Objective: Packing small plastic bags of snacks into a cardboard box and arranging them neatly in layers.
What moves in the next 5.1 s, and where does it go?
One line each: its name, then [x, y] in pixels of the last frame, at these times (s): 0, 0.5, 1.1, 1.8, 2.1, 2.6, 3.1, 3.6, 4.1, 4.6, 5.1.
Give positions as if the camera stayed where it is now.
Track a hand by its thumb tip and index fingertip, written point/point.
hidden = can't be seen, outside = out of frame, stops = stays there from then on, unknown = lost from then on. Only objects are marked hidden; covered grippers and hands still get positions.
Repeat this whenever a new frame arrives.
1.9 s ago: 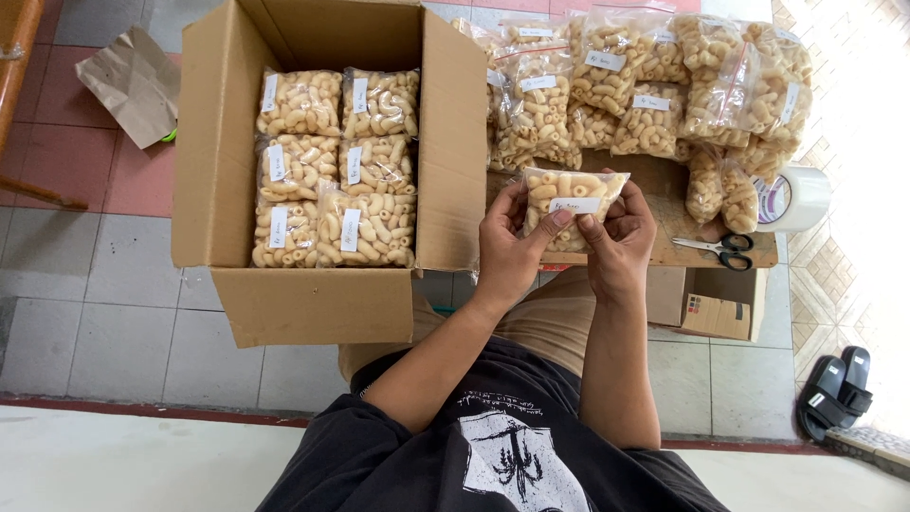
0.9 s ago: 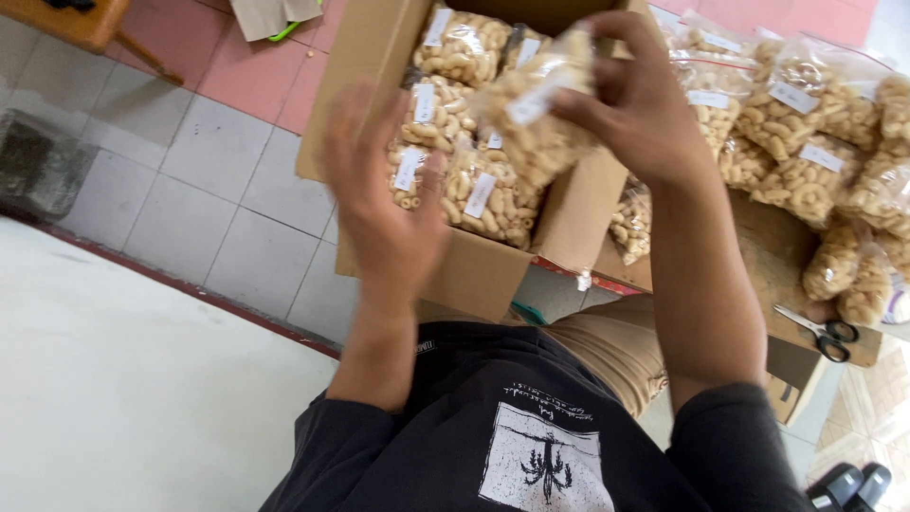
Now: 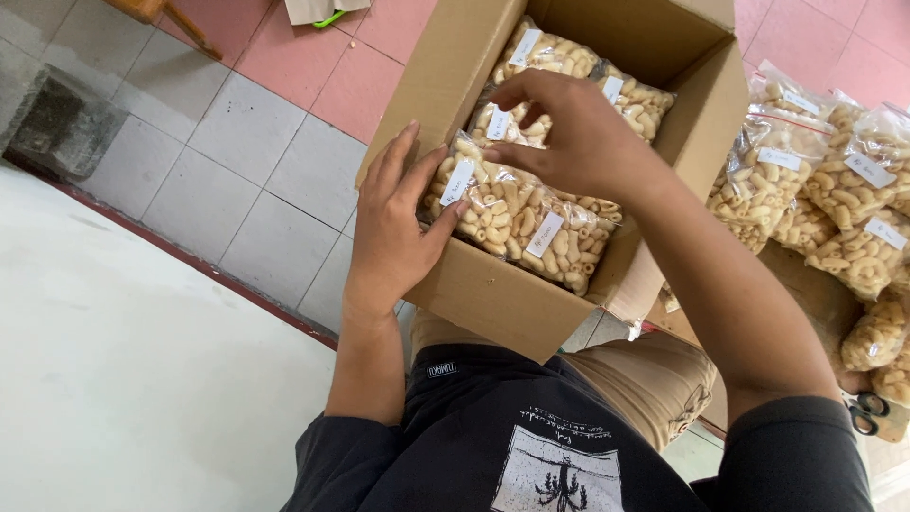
labeled clear bag of macaroni snacks: [485, 198] [483, 210] [478, 208] [457, 190] stops
labeled clear bag of macaroni snacks: [864, 250] [864, 250] [864, 250] [864, 250] [864, 250] [864, 250] [844, 260] [780, 286] [786, 306] [794, 315] [797, 325]
left hand: [465, 201]/[444, 150] [494, 218]/[489, 177] [490, 219]/[488, 189] [587, 227]/[598, 189] [801, 367]/[819, 298] [806, 352]/[789, 297] [748, 352]/[732, 316] [754, 366]/[733, 322] [753, 358]/[745, 324] [750, 355]/[747, 329] [768, 356]/[762, 320]
right hand: [485, 159]/[492, 110] [496, 214]/[486, 176] [506, 219]/[502, 187] [602, 240]/[605, 208] [790, 261]/[803, 239] [855, 287]/[878, 294] [844, 280]/[847, 289] [795, 298]/[818, 316] [762, 330]/[802, 310] [806, 325]/[814, 319] [803, 331]/[809, 328]

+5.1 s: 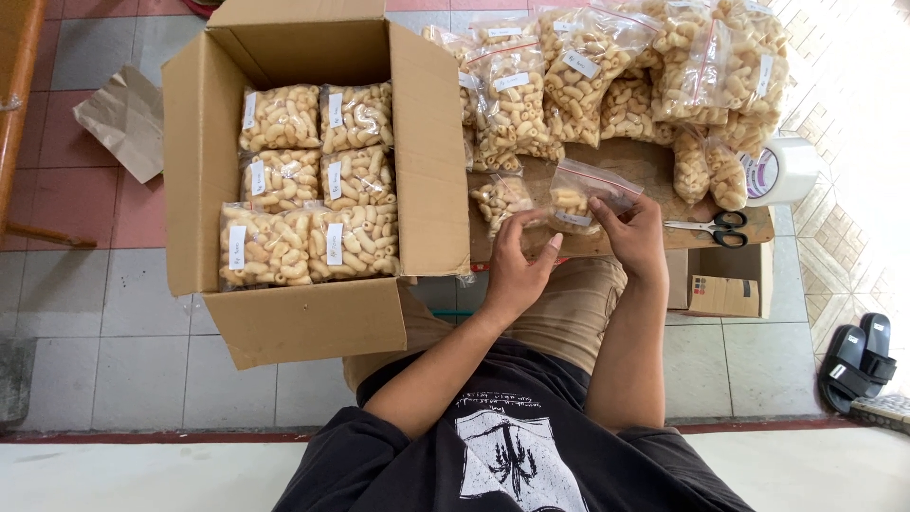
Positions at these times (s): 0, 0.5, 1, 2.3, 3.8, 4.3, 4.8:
labeled clear bag of macaroni snacks: [583, 199] [557, 234] [542, 233] [538, 248] [531, 216] [535, 218] [526, 204]
left hand: [559, 237]/[546, 212] [541, 231]/[546, 241] [544, 231]/[539, 222] [530, 222]/[513, 218] [537, 223]/[517, 195] [538, 225]/[517, 194] [532, 217]/[503, 181]
right hand: [588, 201]/[591, 196] [569, 233]/[569, 222] [556, 218]/[567, 216] [528, 271]/[535, 214] [572, 190]/[556, 176] [577, 190]/[562, 209] [551, 204]/[564, 159]

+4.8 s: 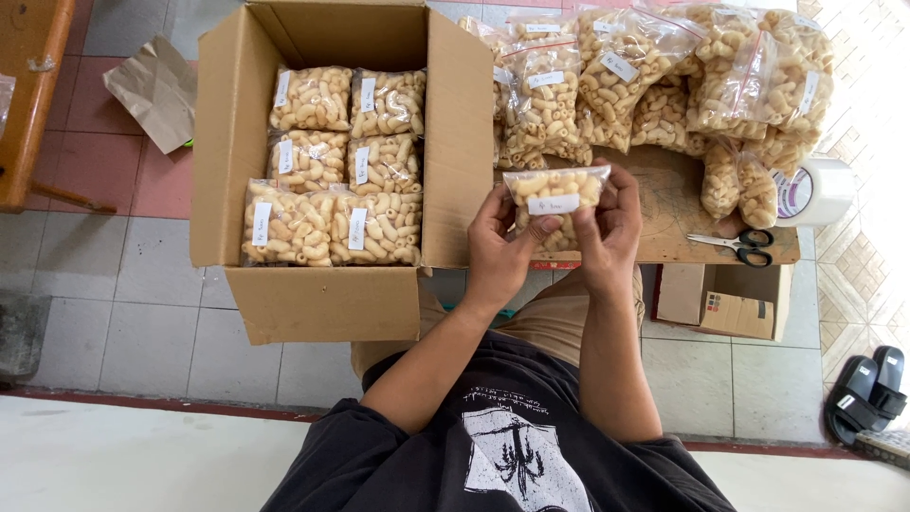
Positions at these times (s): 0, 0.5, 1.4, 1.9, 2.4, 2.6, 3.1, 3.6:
labeled clear bag of macaroni snacks: [556, 205] [554, 200] [494, 180] [316, 112] [277, 153] stops
left hand: [560, 219]/[532, 180] [567, 226]/[532, 180] [480, 219]/[424, 159] [318, 195]/[239, 134] [307, 200]/[248, 150] [315, 199]/[252, 145] [317, 191]/[253, 142] [318, 193]/[268, 144]
right hand: [583, 206]/[598, 162] [571, 204]/[604, 159] [511, 189]/[527, 143] [321, 101]/[322, 59] [262, 141]/[246, 116] [266, 132]/[244, 113] [295, 141]/[261, 132] [282, 140]/[263, 125]

